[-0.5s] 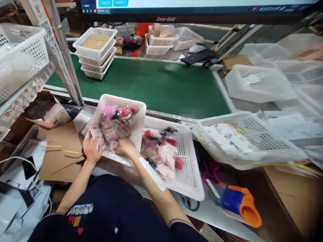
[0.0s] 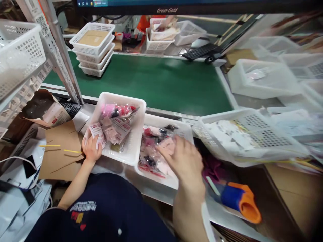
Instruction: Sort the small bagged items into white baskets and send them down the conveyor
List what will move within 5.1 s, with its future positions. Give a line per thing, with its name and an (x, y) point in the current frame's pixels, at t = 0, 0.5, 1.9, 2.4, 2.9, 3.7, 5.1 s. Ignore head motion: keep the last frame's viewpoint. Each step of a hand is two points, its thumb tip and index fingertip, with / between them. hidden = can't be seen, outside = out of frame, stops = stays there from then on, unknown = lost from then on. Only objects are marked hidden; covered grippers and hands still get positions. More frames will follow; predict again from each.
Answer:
right hand: (152, 143)/(162, 136) (115, 135)/(113, 134) (114, 104)/(113, 103) (122, 120)/(122, 106) (114, 112)/(112, 110) (109, 112)/(110, 111) (135, 128)/(132, 130)

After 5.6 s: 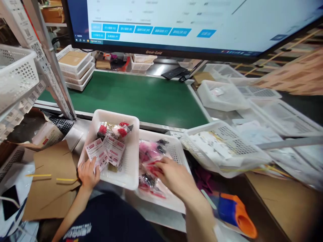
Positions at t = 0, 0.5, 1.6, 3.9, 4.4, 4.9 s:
bag of red items: (146, 163) (175, 182) (175, 182) hidden hidden hidden
bag of red and black items: (126, 126) (126, 126) hidden (164, 149) hidden hidden
bag of gold items: (113, 130) (113, 130) (113, 130) hidden (131, 134) (172, 178)

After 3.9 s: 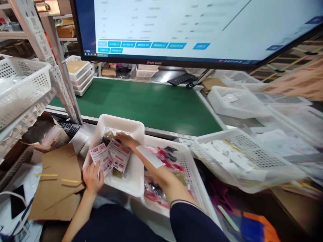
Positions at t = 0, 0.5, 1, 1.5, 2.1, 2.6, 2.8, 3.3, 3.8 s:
bunch of pink printed cards: (101, 159) (101, 157) (101, 157) (87, 149) (95, 159) (62, 174) (61, 172) (60, 172) (54, 178)
small pink printed card: (119, 155) (119, 155) (119, 155) (112, 153) hidden hidden hidden hidden hidden
bag of gold items: hidden (135, 138) (178, 183) (178, 183) (178, 183) (178, 183) (178, 183) (178, 183) hidden
bag of gold items: hidden hidden (164, 154) (164, 170) (164, 170) (164, 170) hidden hidden hidden
bag of olive gold items: hidden hidden hidden hidden hidden hidden (147, 161) (168, 197) (168, 197)
bag of olive gold items: hidden hidden hidden hidden hidden (118, 171) (118, 171) (116, 165) (160, 171)
left hand: (100, 168)/(100, 160) (100, 168)/(100, 161) (99, 168)/(100, 160) (90, 165)/(83, 155) (87, 160)/(85, 155) (55, 180)/(50, 175) (54, 178)/(48, 173) (53, 178)/(47, 173) (47, 186)/(41, 183)

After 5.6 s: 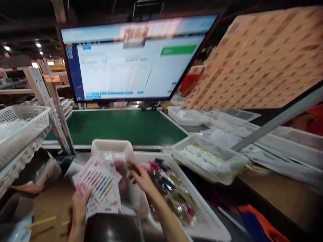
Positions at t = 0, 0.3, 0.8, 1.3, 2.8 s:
bunch of pink printed cards: (98, 185) (125, 186) (144, 211) (196, 221) (187, 213)
left hand: (96, 185)/(92, 184) (115, 184)/(111, 183) (141, 209)/(125, 201) (190, 226)/(167, 218) (172, 203)/(162, 207)
right hand: (128, 172)/(123, 163) (141, 181)/(140, 175) (181, 191)/(182, 182) (213, 214)/(201, 221) (202, 209)/(187, 195)

